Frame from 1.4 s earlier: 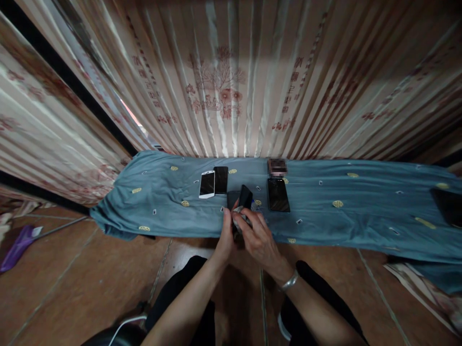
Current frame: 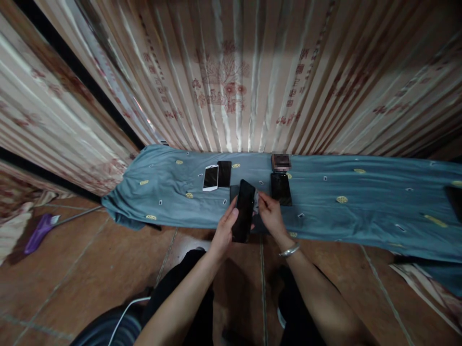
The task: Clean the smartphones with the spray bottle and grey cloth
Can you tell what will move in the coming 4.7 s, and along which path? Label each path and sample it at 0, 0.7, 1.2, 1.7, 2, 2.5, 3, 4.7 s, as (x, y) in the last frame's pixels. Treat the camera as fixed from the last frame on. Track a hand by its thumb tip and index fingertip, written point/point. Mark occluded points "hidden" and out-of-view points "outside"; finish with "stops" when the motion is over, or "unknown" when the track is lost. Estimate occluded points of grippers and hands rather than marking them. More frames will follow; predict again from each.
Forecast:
dark blue-backed smartphone: (243, 210) (231, 207) (220, 206) (221, 205) (222, 205) (226, 206) (235, 206) (241, 218)
grey cleaning cloth: (256, 201) (243, 206) (233, 226) (232, 234) (230, 231) (220, 235) (229, 225) (245, 206)
left hand: (239, 207)/(240, 196) (223, 202)/(224, 192) (211, 201)/(214, 191) (212, 200)/(215, 191) (213, 200)/(217, 191) (213, 201)/(229, 198) (220, 205)/(231, 199) (236, 212)/(237, 200)
right hand: (256, 196)/(250, 193) (242, 204)/(237, 204) (230, 224)/(228, 231) (238, 231)/(233, 226) (238, 233)/(231, 224) (227, 239)/(216, 227) (235, 228)/(223, 214) (253, 211)/(244, 197)

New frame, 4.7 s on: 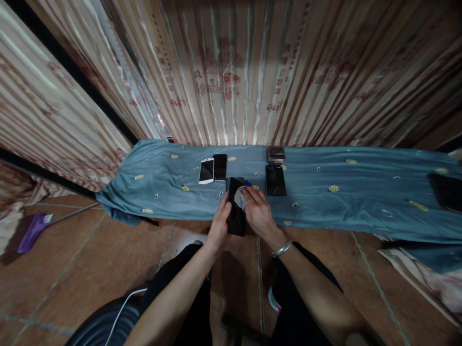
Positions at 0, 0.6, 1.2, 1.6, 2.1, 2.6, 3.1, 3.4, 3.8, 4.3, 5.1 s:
dark blue-backed smartphone: (236, 208) (226, 196) (227, 197) (234, 205) (242, 216) (248, 218) (247, 209) (244, 202) (233, 195) (223, 194) (230, 197)
grey cleaning cloth: (240, 197) (228, 212) (222, 220) (228, 213) (239, 194) (248, 194) (256, 191) (255, 193) (242, 205) (237, 220) (224, 224)
left hand: (231, 201)/(232, 191) (217, 194)/(220, 185) (208, 191)/(226, 187) unknown
right hand: (248, 201)/(239, 188) (240, 219)/(227, 204) (232, 230)/(218, 215) (233, 223)/(222, 209) (242, 204)/(233, 192) (256, 196)/(247, 180) (259, 193)/(253, 182) (253, 193)/(248, 188) (242, 204)/(235, 201) (241, 218)/(233, 220) (230, 224)/(219, 216)

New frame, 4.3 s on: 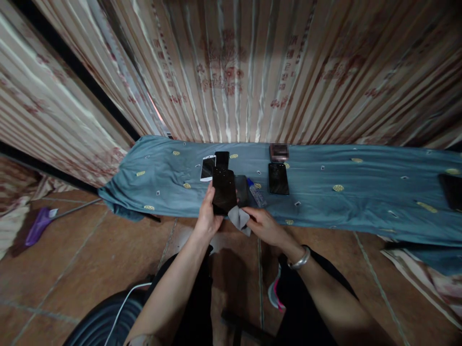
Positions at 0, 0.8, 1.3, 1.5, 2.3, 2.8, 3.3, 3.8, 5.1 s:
dark blue-backed smartphone: (224, 191) (232, 195) (232, 193) (235, 191) (246, 207) (246, 202) (252, 202) (259, 196) (254, 209)
grey cleaning cloth: (239, 218) (226, 222) (228, 221) (230, 211) (256, 191) (262, 191) (267, 191) (272, 185) (254, 187)
left hand: (216, 186)/(218, 177) (224, 191)/(233, 188) (214, 187)/(231, 184) (218, 190)/(234, 186) (245, 202)/(245, 191) (239, 196)/(240, 186) (245, 197)/(247, 190) (274, 221)/(249, 183) (257, 205)/(255, 199)
right hand: (242, 216)/(235, 218) (231, 222)/(220, 214) (232, 221)/(218, 212) (234, 216)/(221, 207) (260, 187)/(252, 181) (261, 186)/(258, 190) (266, 188)/(263, 191) (273, 184)/(268, 188) (260, 198)/(253, 176)

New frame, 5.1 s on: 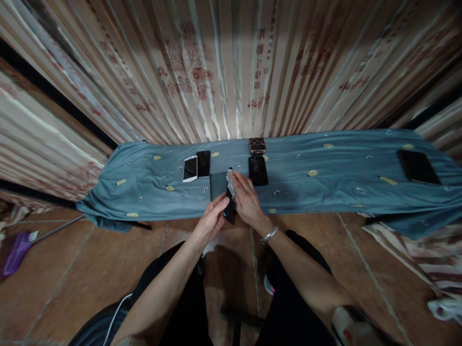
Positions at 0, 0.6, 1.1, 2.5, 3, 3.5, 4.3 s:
dark blue-backed smartphone: (230, 203) (227, 206) (230, 201) (226, 204) (214, 186) stops
grey cleaning cloth: (230, 183) (226, 186) (234, 181) (228, 186) (219, 203) (216, 203) (222, 204)
left hand: (232, 198)/(232, 193) (228, 202)/(227, 194) (229, 200)/(231, 193) (225, 196)/(229, 193) (214, 189)/(215, 184) (209, 186)/(210, 182) (205, 187)/(210, 179)
right hand: (237, 192)/(228, 172) (232, 195)/(222, 177) (237, 190)/(233, 172) (235, 196)/(223, 177) (223, 207)/(211, 192) (221, 209)/(211, 195) (225, 207)/(215, 193)

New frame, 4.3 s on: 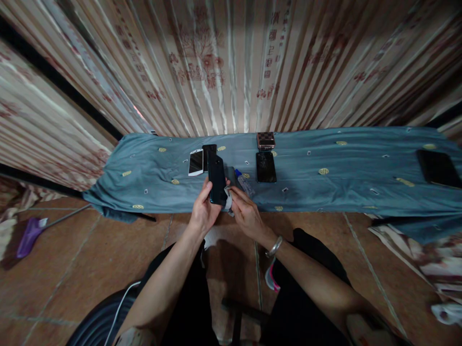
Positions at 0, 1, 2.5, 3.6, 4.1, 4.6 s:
dark blue-backed smartphone: (217, 180) (239, 192) (237, 199) (229, 190) (238, 198) (236, 196)
grey cleaning cloth: (229, 199) (250, 178) (247, 181) (243, 179) (248, 180) (248, 179)
left hand: (212, 181)/(217, 173) (234, 194)/(238, 183) (231, 198)/(236, 188) (219, 190)/(236, 187) (228, 195)/(244, 193) (227, 193)/(236, 185)
right hand: (232, 202)/(223, 188) (252, 179)/(246, 169) (252, 182)/(244, 179) (249, 186)/(238, 179) (253, 182)/(244, 175) (253, 182)/(243, 174)

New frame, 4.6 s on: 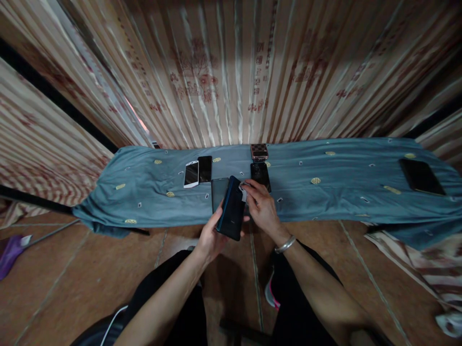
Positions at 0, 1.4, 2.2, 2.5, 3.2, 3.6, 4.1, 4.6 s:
dark blue-backed smartphone: (232, 209) (221, 190) (220, 193) (220, 193) (243, 202) (256, 215) (262, 210) (271, 198)
grey cleaning cloth: (243, 191) (226, 212) (227, 213) (231, 212) (247, 201) (258, 185) (262, 181) (278, 188)
left hand: (222, 206)/(231, 197) (223, 200)/(213, 188) (212, 197)/(225, 190) (211, 195)/(227, 190) (241, 206)/(238, 193) (260, 215)/(247, 197) (268, 213)/(254, 194) (275, 204)/(259, 188)
right hand: (248, 194)/(238, 187) (225, 215)/(220, 201) (231, 222)/(222, 209) (235, 224)/(226, 210) (253, 210)/(242, 195) (265, 196)/(254, 179) (267, 189)/(260, 174) (277, 183)/(270, 183)

